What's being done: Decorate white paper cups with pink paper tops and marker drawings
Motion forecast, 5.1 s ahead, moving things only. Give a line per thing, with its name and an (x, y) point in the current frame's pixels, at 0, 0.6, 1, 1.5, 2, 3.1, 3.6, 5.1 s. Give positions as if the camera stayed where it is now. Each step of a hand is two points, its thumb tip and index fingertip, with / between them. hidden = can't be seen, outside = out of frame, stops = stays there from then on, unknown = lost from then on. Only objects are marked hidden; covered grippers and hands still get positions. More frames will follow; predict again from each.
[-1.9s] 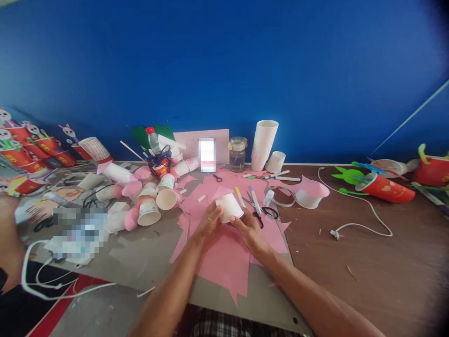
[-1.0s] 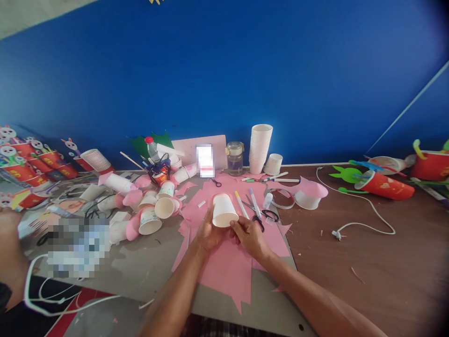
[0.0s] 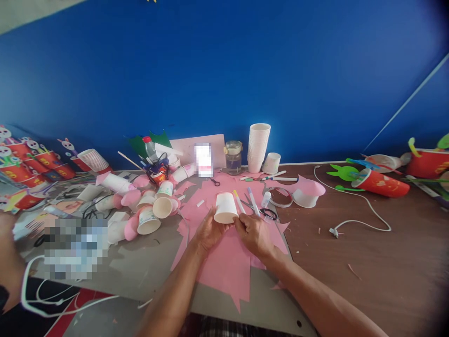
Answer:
white paper cup with pink cone top: (225, 207) (232, 200) (223, 206) (213, 205) (206, 199) (222, 207) (233, 205) (221, 206)
left hand: (218, 203)/(229, 205) (222, 208)/(230, 208) (232, 214)/(232, 212) (222, 211)/(223, 212) (219, 208)/(220, 214) (228, 217)/(228, 223) (234, 225)/(242, 214) (216, 209)/(223, 206)
right hand: (237, 217)/(240, 230) (242, 211)/(244, 223) (239, 217)/(234, 219) (237, 221)/(230, 216) (238, 220)/(231, 216) (234, 224)/(232, 211) (249, 214)/(241, 203) unknown

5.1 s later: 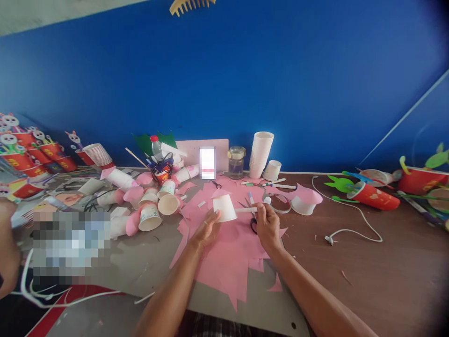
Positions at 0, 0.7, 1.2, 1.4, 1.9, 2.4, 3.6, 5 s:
white marker with yellow end: hidden (262, 208) (260, 210) (257, 212) (255, 215) (253, 216) (256, 210) (306, 192)
yellow marker cap: hidden (243, 203) (241, 208) (238, 210) (237, 221) (237, 226) (241, 224) (241, 237)
left hand: (219, 209)/(225, 207) (221, 207)/(224, 203) (225, 211)/(222, 204) (223, 213)/(220, 201) (214, 211)/(215, 212) (244, 229)/(240, 233) (243, 223)/(237, 236) (242, 237)/(239, 251)

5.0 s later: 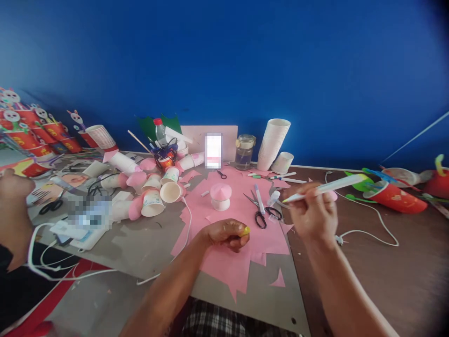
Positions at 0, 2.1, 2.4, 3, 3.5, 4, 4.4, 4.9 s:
white paper cup with pink cone top: (220, 196) hidden (226, 186) (220, 183) (231, 189) (235, 191) stops
white marker with yellow end: (326, 188) (256, 211) (274, 218) (273, 220) (272, 223) (265, 222) stops
right hand: (305, 187)/(288, 198) (247, 210)/(244, 197) (265, 212)/(248, 204) (259, 211)/(254, 202) (258, 213)/(250, 207) (250, 212)/(247, 206) stops

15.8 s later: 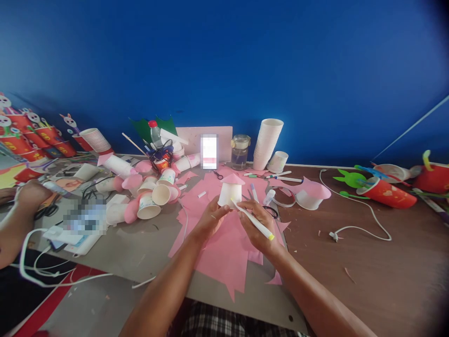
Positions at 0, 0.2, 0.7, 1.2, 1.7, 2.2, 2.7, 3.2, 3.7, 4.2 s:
white marker with yellow end: (254, 221) (252, 220) (258, 219) (255, 220) (256, 218) (256, 222) (261, 217) (262, 215) (260, 214) (251, 219)
left hand: (231, 206)/(235, 200) (231, 205)/(235, 200) (228, 204)/(232, 200) (227, 204)/(232, 200) (227, 204)/(232, 199) (226, 203)/(232, 199) (223, 201)/(230, 197) (221, 200)/(230, 198) (222, 199)/(230, 197) (220, 196)/(229, 193)
right hand: (242, 213)/(237, 207) (240, 213)/(236, 208) (244, 211)/(240, 207) (243, 213)/(238, 207) (244, 211)/(240, 205) (244, 213)/(240, 207) (248, 208)/(247, 203) (252, 207)/(250, 197) (250, 207)/(251, 193) (240, 213)/(239, 200)

